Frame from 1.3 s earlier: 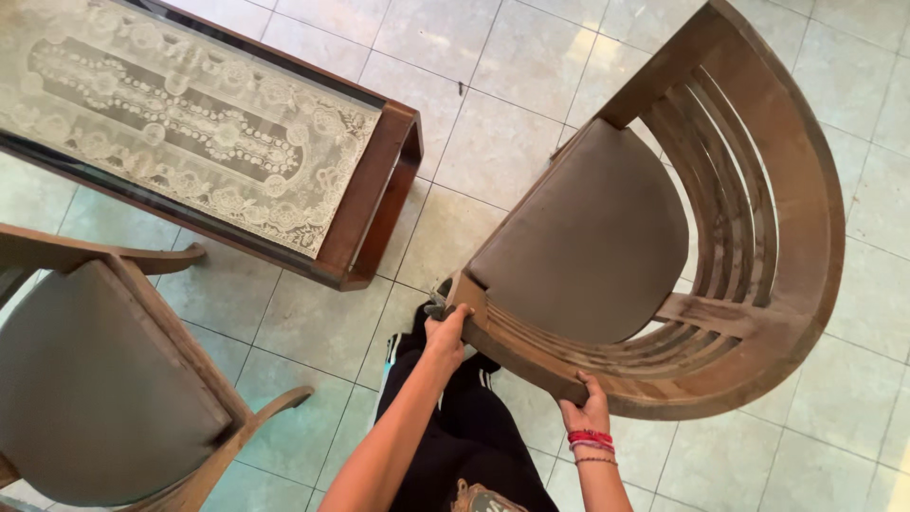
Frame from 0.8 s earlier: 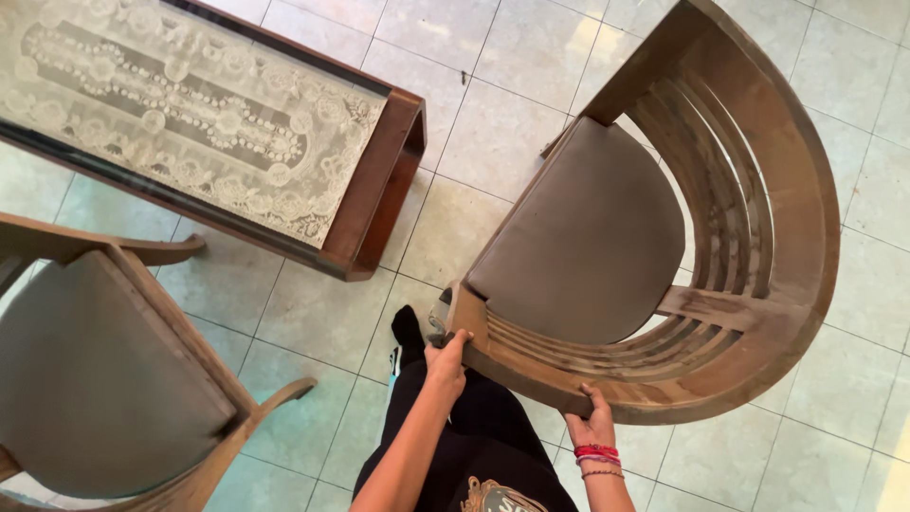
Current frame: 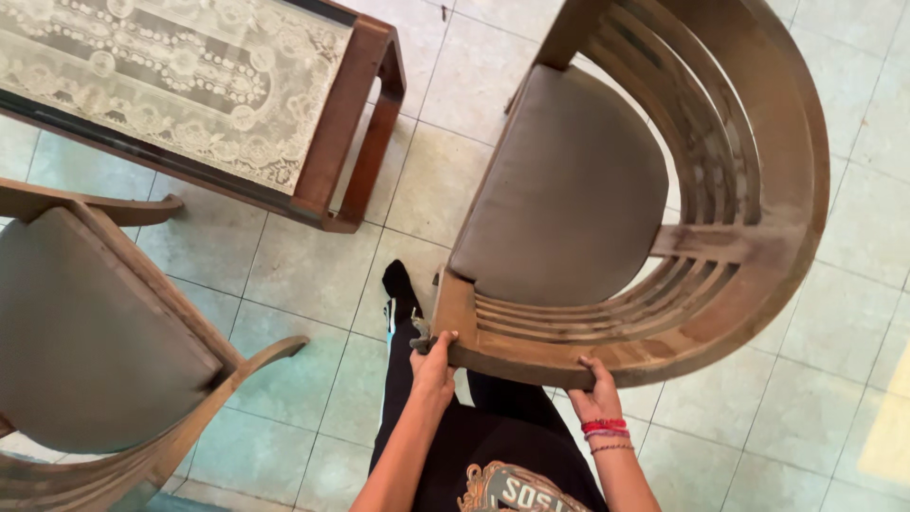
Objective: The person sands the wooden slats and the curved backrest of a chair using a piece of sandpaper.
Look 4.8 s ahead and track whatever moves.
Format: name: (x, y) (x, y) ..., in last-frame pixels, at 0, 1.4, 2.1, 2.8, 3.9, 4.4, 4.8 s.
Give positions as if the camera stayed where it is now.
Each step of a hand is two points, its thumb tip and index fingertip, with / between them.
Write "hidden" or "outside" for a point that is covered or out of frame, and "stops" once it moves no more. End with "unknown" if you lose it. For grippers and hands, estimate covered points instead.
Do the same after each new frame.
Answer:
curved wooden armchair with brown seat: (619, 192) (617, 217) (610, 209) (592, 212) stops
dark gray piece of sandpaper: (422, 338) (413, 371) (412, 358) (370, 432) (404, 225) (452, 175) (462, 186)
left hand: (453, 332)/(442, 330) (442, 363)/(432, 360) (426, 360)/(427, 359) (352, 425)/(370, 416) (420, 202)/(421, 206) (462, 154)/(449, 164) (463, 162)/(463, 177)
right hand: (587, 356)/(582, 354) (574, 377)/(570, 374) (575, 375)/(567, 372) (482, 412)/(466, 406) (430, 247)/(423, 226) (478, 197)/(477, 195) (469, 211)/(473, 209)

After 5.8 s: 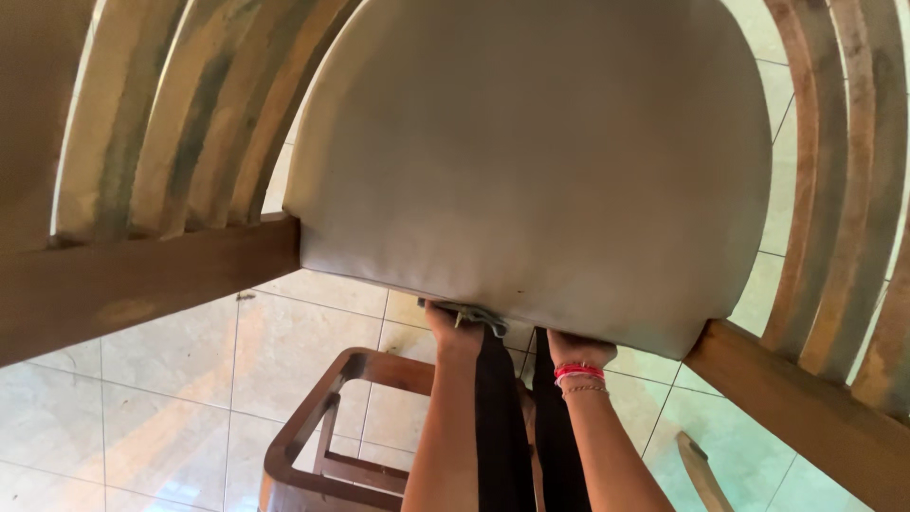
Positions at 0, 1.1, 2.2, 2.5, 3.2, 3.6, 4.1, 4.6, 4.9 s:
curved wooden armchair with brown seat: (533, 142) (524, 146) (534, 136) (523, 134) (525, 130) (522, 128) (525, 127) (522, 120) (504, 132)
left hand: (433, 285)/(452, 270) (431, 295)/(453, 280) (431, 288)/(452, 277) (430, 289)/(452, 277) (426, 289)/(450, 275) (426, 289)/(450, 275) (424, 292)/(449, 277) (424, 290)/(449, 275) (426, 312)/(445, 302)
right hand: (611, 318)/(597, 289) (616, 321)/(599, 293) (617, 326)/(598, 294) (617, 328)/(597, 294) (618, 329)/(597, 294) (618, 332)/(597, 298) (619, 333)/(598, 301) (621, 332)/(599, 299) (592, 320)/(568, 301)

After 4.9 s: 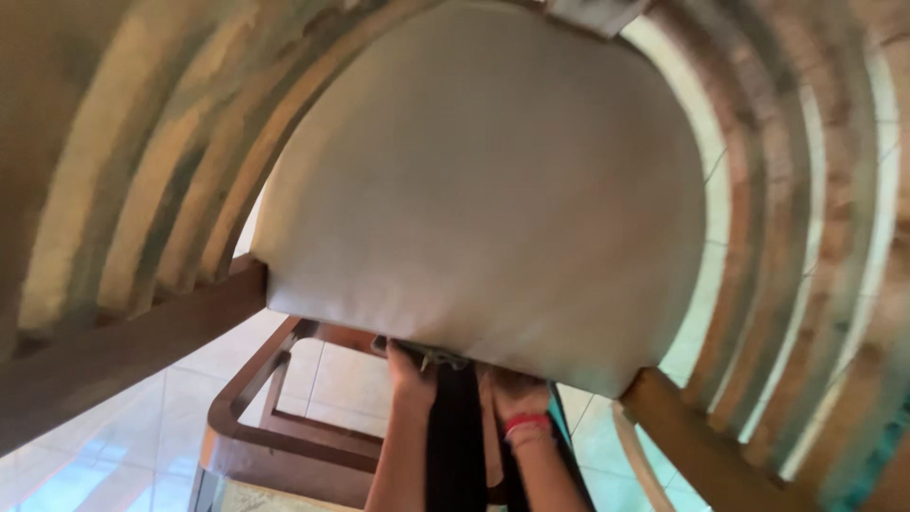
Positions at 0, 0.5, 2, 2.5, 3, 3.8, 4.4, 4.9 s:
dark gray piece of sandpaper: (427, 354) (444, 427) outside outside outside outside outside outside
left hand: (391, 336)/(409, 324) (429, 416)/(441, 410) outside outside outside outside outside outside
right hand: (543, 351)/(523, 331) (473, 436)/(459, 400) outside outside outside outside outside outside

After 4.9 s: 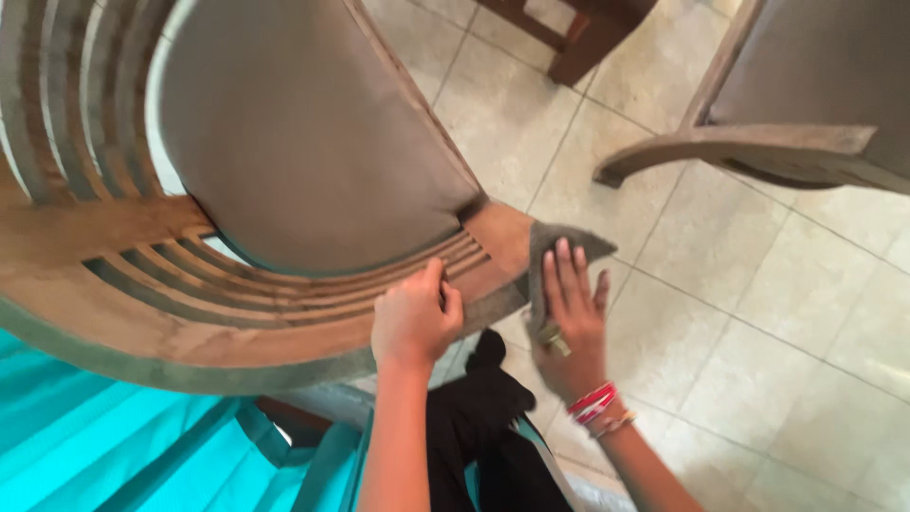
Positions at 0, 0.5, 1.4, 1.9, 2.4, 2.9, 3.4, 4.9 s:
dark gray piece of sandpaper: (566, 259) (515, 284) (497, 298) (499, 308) (405, 357) (507, 301) (494, 287) (421, 328)
left hand: (447, 285)/(438, 280) (473, 290)/(448, 260) (465, 316)/(502, 278) (476, 322)/(507, 283) (384, 343)/(360, 326) (488, 301)/(470, 295) (465, 309)/(460, 304) (393, 337)/(365, 330)
right hand: (517, 323)/(534, 264) (494, 340)/(502, 278) (544, 212)/(533, 209) (525, 230)/(522, 235) (526, 222)/(529, 230) (524, 221)/(530, 211) (513, 214)/(528, 215) (523, 208)/(530, 203)

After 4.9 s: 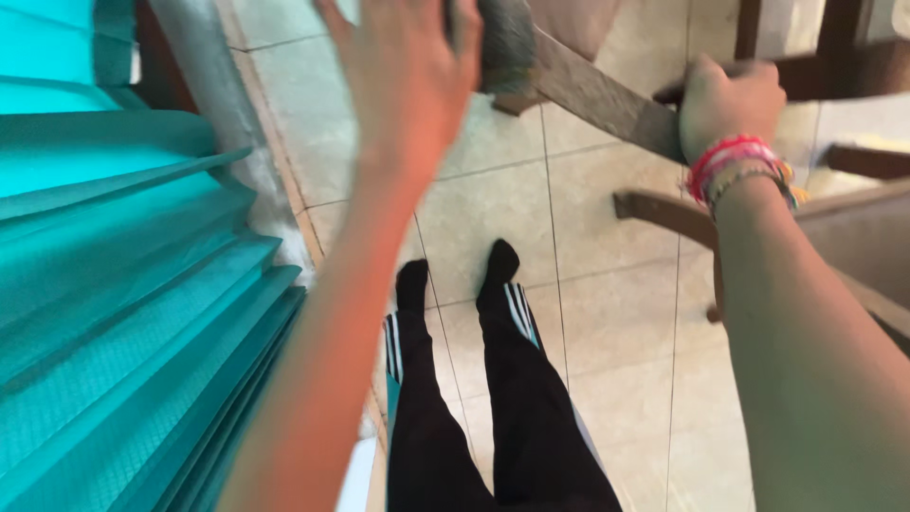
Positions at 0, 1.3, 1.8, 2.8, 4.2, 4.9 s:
dark gray piece of sandpaper: (498, 43) hidden hidden outside outside outside
right hand: (695, 72)/(690, 84) (653, 63)/(647, 83) outside outside outside outside

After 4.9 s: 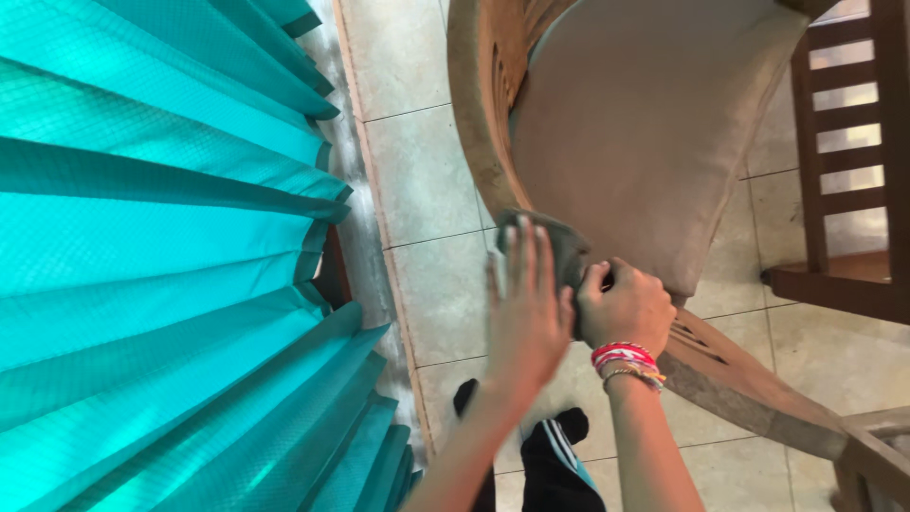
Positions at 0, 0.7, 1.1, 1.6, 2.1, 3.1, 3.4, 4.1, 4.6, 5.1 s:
dark gray piece of sandpaper: (543, 253) (522, 232) (491, 187) (466, 109) (508, 207) (532, 260) (491, 168) (476, 115) (480, 121) (556, 273)
left hand: (562, 276)/(528, 218) (550, 255)/(506, 197) (540, 221)/(486, 172) (503, 146)/(447, 91) (532, 242)/(491, 182) (555, 273)/(501, 226) (527, 192)/(475, 151) (507, 147)/(471, 86) (503, 156)/(483, 96) (529, 263)/(536, 242)

